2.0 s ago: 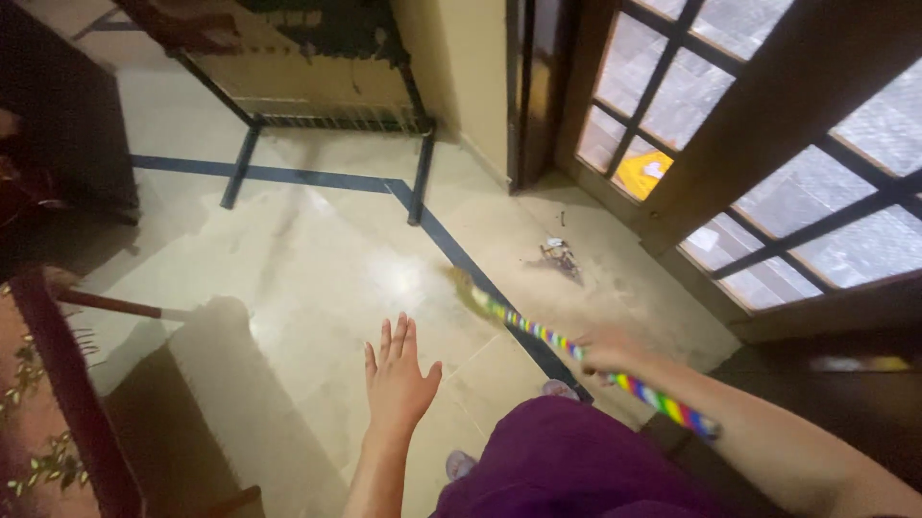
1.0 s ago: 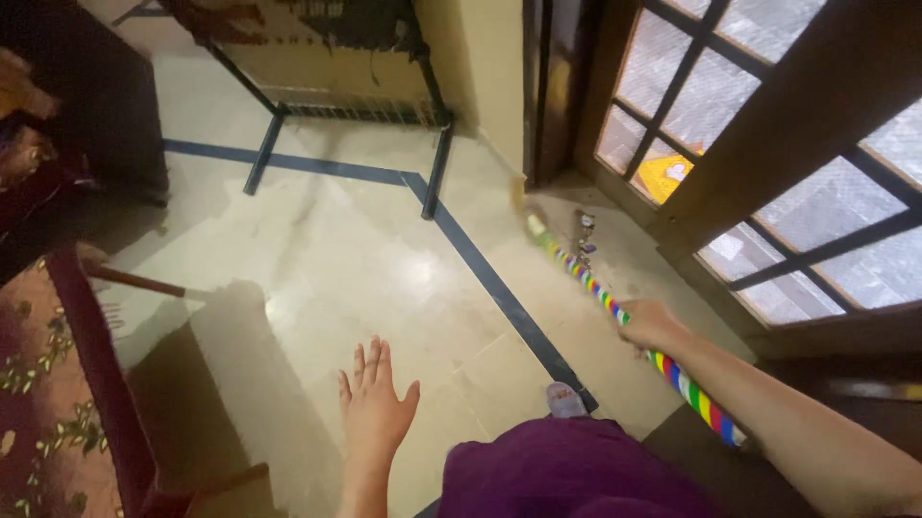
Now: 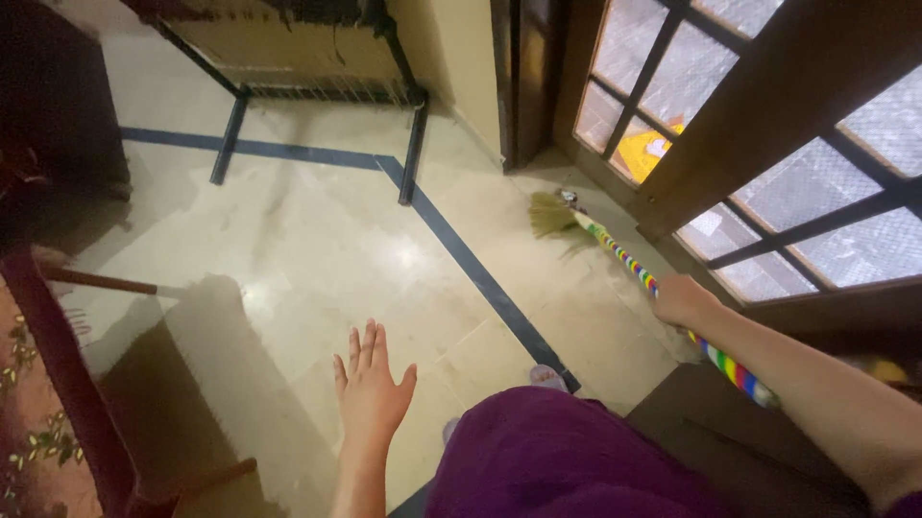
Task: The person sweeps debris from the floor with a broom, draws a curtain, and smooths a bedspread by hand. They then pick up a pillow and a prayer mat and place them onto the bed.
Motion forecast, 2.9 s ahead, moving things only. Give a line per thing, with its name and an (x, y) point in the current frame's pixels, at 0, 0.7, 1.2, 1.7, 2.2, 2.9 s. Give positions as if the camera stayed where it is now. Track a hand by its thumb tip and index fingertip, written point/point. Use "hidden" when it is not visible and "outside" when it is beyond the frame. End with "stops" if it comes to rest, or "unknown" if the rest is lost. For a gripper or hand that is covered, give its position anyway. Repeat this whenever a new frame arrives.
broom with multicolored striped handle: (634, 269) (472, 359) (509, 283) (626, 262) (620, 227) (589, 177)
wooden door with mesh panels: (663, 83) (663, 83) (663, 83) (663, 83) (663, 83) outside
small pile of debris: (568, 200) (550, 215) (550, 215) (575, 182) hidden hidden
left hand: (411, 367)/(378, 325) (354, 391)/(322, 351) (350, 389)/(319, 353) (492, 220)/(484, 165) (671, 28)/outside outside
right hand: (666, 305)/(670, 311) (504, 392)/(484, 359) (526, 311)/(526, 310) (651, 302)/(642, 297) (627, 250)/(625, 248) (578, 194)/(586, 190)

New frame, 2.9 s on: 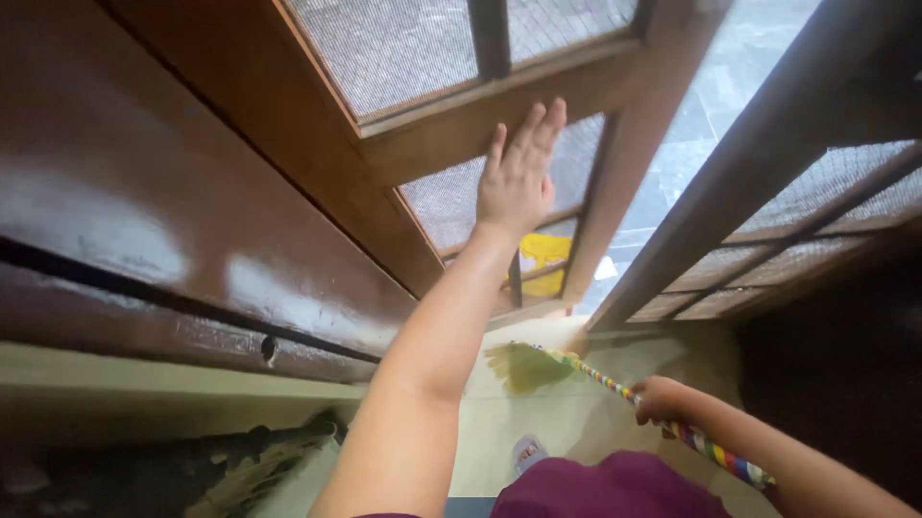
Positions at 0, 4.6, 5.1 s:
broom with multicolored striped handle: (619, 390) (603, 380) (654, 360)
right hand: (641, 421)/(627, 400) (643, 405)/(622, 377) (681, 393)/(657, 365)

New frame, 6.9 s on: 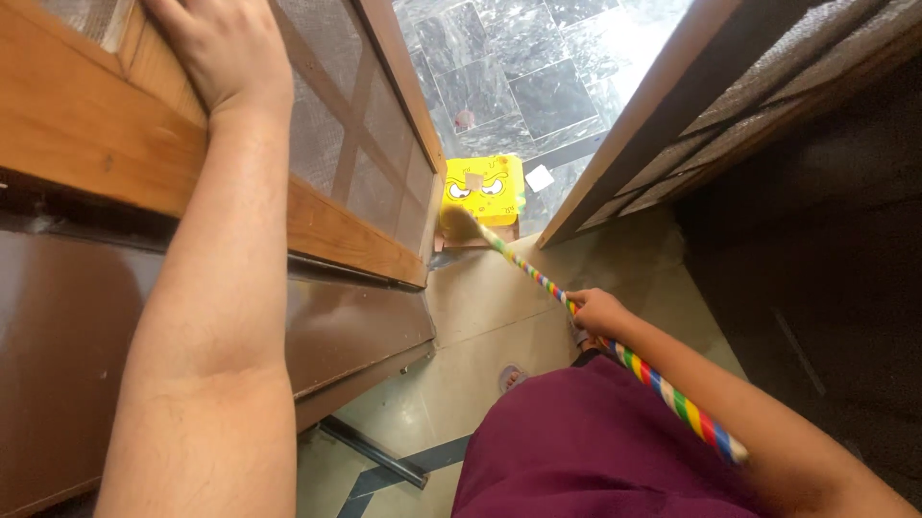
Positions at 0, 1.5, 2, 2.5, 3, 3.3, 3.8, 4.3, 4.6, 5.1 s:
broom with multicolored striped handle: (573, 307) (567, 110) (476, 140) (473, 188) (568, 308) (546, 350) (720, 350) (566, 339) (565, 367) (619, 300)
wooden door with mesh panels: hidden outside outside (235, 13) (281, 67) (307, 93) (318, 97) (320, 107) (309, 97) (315, 96)
right hand: (580, 320)/(567, 299) (514, 123)/(509, 124) (460, 129)/(456, 130) (464, 176)/(466, 176) (557, 305)/(547, 293) (554, 371)/(542, 354) (750, 401)/(727, 362) (567, 351)/(556, 334) (563, 371)/(546, 353) (624, 314)/(612, 291)

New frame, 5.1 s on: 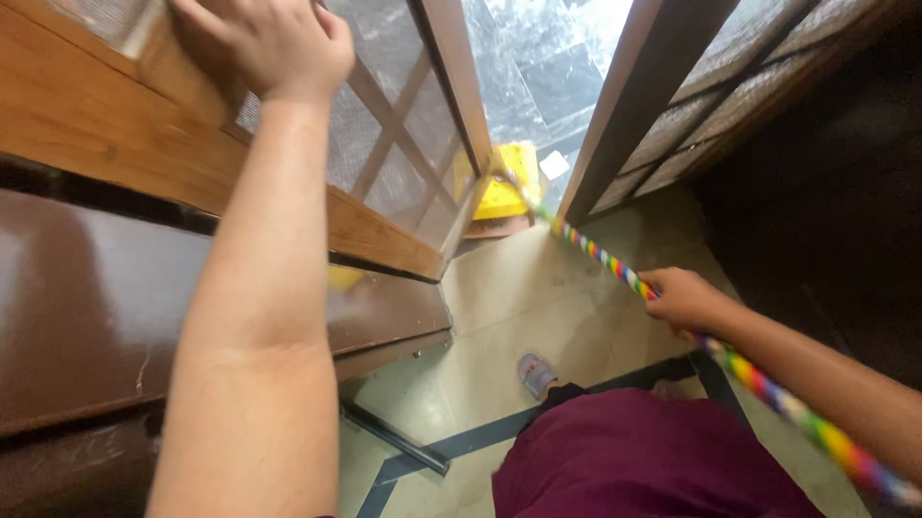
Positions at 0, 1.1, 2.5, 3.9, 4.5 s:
broom with multicolored striped handle: (648, 292) (687, 292) outside outside outside
wooden door with mesh panels: (339, 101) (458, 175) hidden hidden hidden
left hand: (313, 21)/(305, 14) (483, 347)/(435, 305) outside outside outside
right hand: (654, 306)/(641, 283) (675, 295)/(674, 293) outside outside outside

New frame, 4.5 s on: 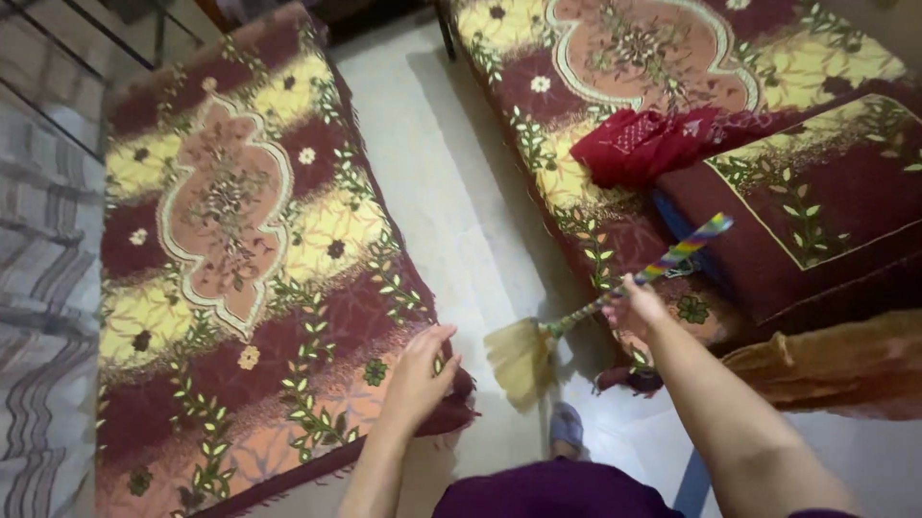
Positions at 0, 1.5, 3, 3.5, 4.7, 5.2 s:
broom with multicolored striped handle: (605, 301) hidden (630, 238) (630, 238) hidden hidden
left hand: (459, 360)/(454, 331) (287, 178)/(262, 175) (482, 204)/(492, 228) (551, 300)/(576, 335) outside outside
right hand: (626, 274)/(617, 288) (351, 118)/(346, 97) (358, 205)/(328, 229) (405, 334)/(393, 373) outside outside

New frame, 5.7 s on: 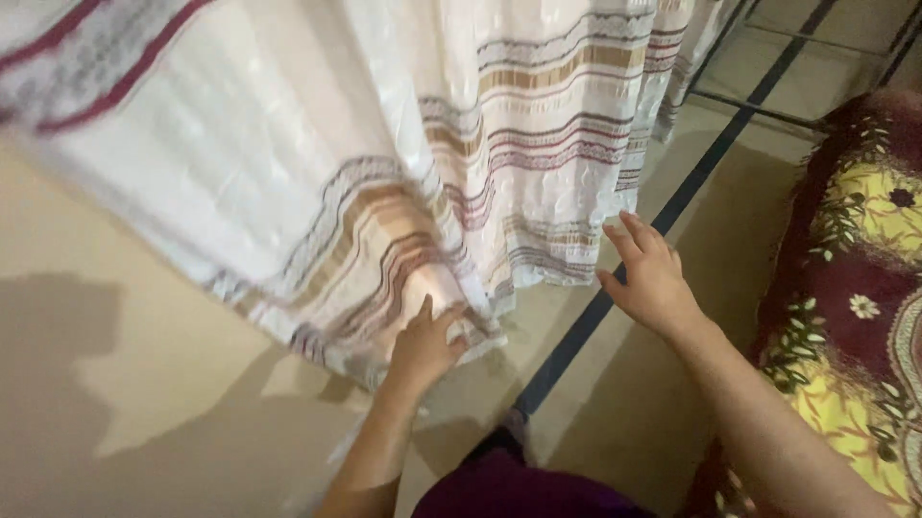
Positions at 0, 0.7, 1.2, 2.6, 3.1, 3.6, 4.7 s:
cream striped curtain panel: (375, 158) (397, 131) (433, 147) (395, 111) (431, 95) (434, 81) outside
cream striped curtain panel: (677, 58) (677, 58) (677, 58) outside outside outside outside
left hand: (464, 339)/(464, 300) (466, 261)/(429, 248) (474, 270)/(448, 274) (612, 74)/(572, 94) (638, 77)/(636, 84) (606, 145)/(602, 150) outside
right hand: (602, 278)/(610, 227) (618, 93)/(655, 54) (674, 80)/(681, 79) (662, 13)/(655, 17) (737, 17)/(705, 37) (701, 100)/(670, 92) outside

